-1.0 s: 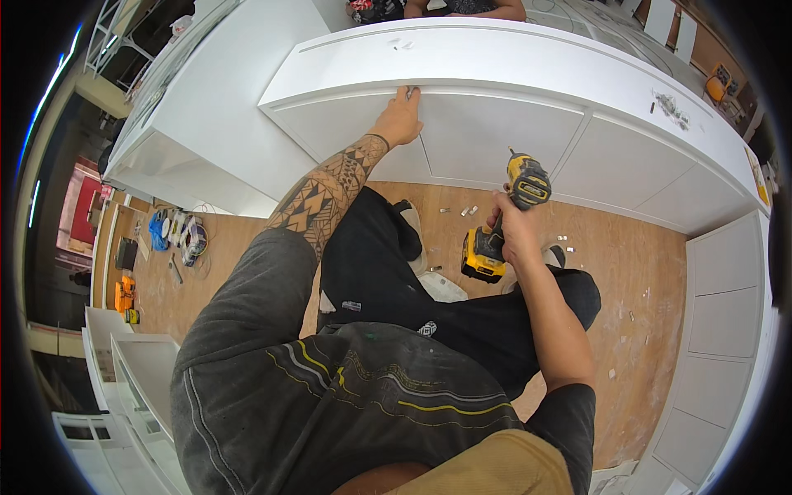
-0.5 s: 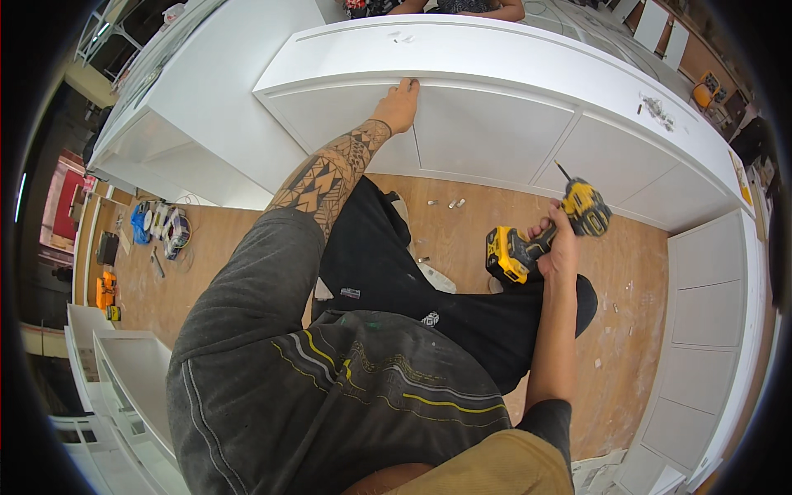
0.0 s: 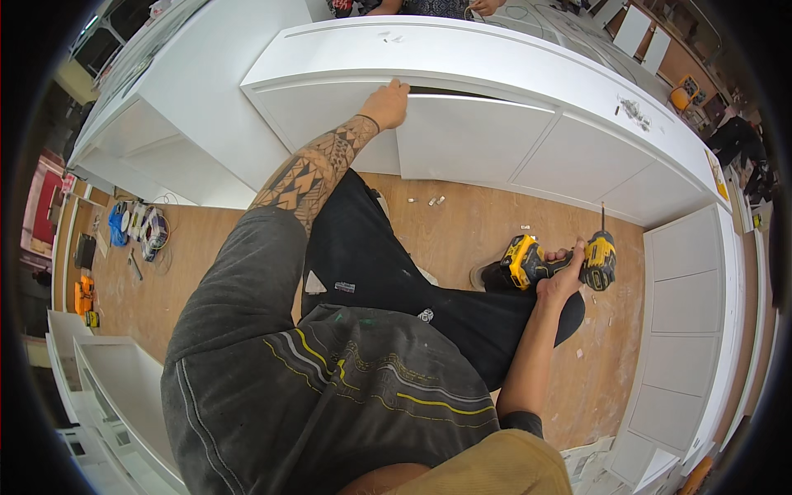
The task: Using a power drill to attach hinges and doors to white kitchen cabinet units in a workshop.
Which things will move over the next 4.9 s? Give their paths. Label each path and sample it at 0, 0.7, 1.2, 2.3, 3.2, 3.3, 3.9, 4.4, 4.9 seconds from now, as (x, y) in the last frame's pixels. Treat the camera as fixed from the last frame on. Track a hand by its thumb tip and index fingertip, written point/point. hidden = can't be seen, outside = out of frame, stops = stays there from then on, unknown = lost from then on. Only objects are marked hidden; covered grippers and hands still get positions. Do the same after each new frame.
yellow and black cordless drill: (559, 261) (595, 276) (601, 352) (566, 344) (466, 217) (443, 209) (376, 178) (366, 193) (351, 206)
white cabinet door: (468, 139) (515, 172) (531, 196) (514, 181) stops
white cabinet door: (318, 116) (318, 116) (318, 116) (306, 122) (274, 162) (273, 163) (269, 185) (262, 205) (248, 223)
left hand: (398, 110)/(402, 94) (516, 237)/(509, 226) (576, 263)/(561, 254) (403, 101)/(403, 83) (272, 201)/(274, 191) (254, 205)/(256, 191) (230, 216)/(224, 206) (266, 234)/(267, 225) (263, 247)/(255, 241)
right hand: (581, 242)/(577, 237) (603, 266)/(619, 258) (625, 362)/(646, 339) (591, 356)/(613, 302) (490, 178)/(465, 181) (460, 164)/(440, 170) (373, 154)/(369, 162) (361, 175)/(359, 179) (361, 172)/(359, 178)

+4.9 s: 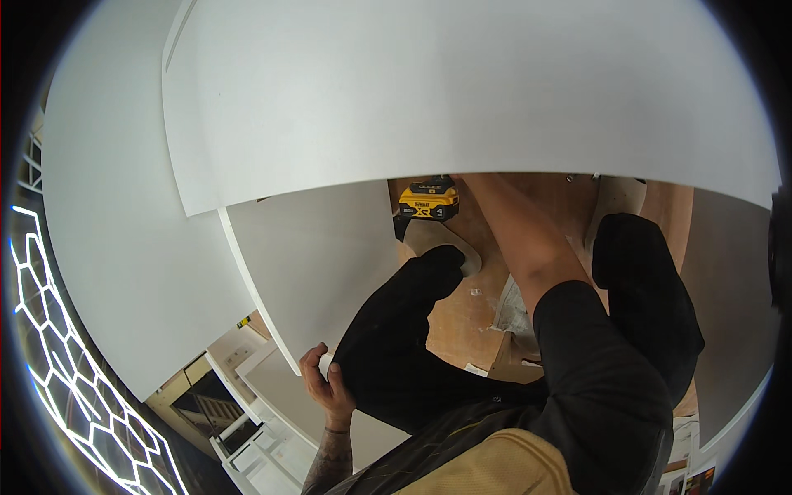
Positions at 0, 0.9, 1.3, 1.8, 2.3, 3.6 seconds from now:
left hand: (332, 364)/(322, 348) (323, 362)/(316, 347) (321, 361)/(315, 346) (319, 360)/(314, 344) (318, 359)/(313, 343) (315, 345)/(309, 329)
right hand: (421, 131)/(423, 140) (439, 126)/(438, 134) (438, 124)/(437, 133) (435, 122)/(434, 130) (434, 121)/(432, 129) (421, 129)/(420, 137)

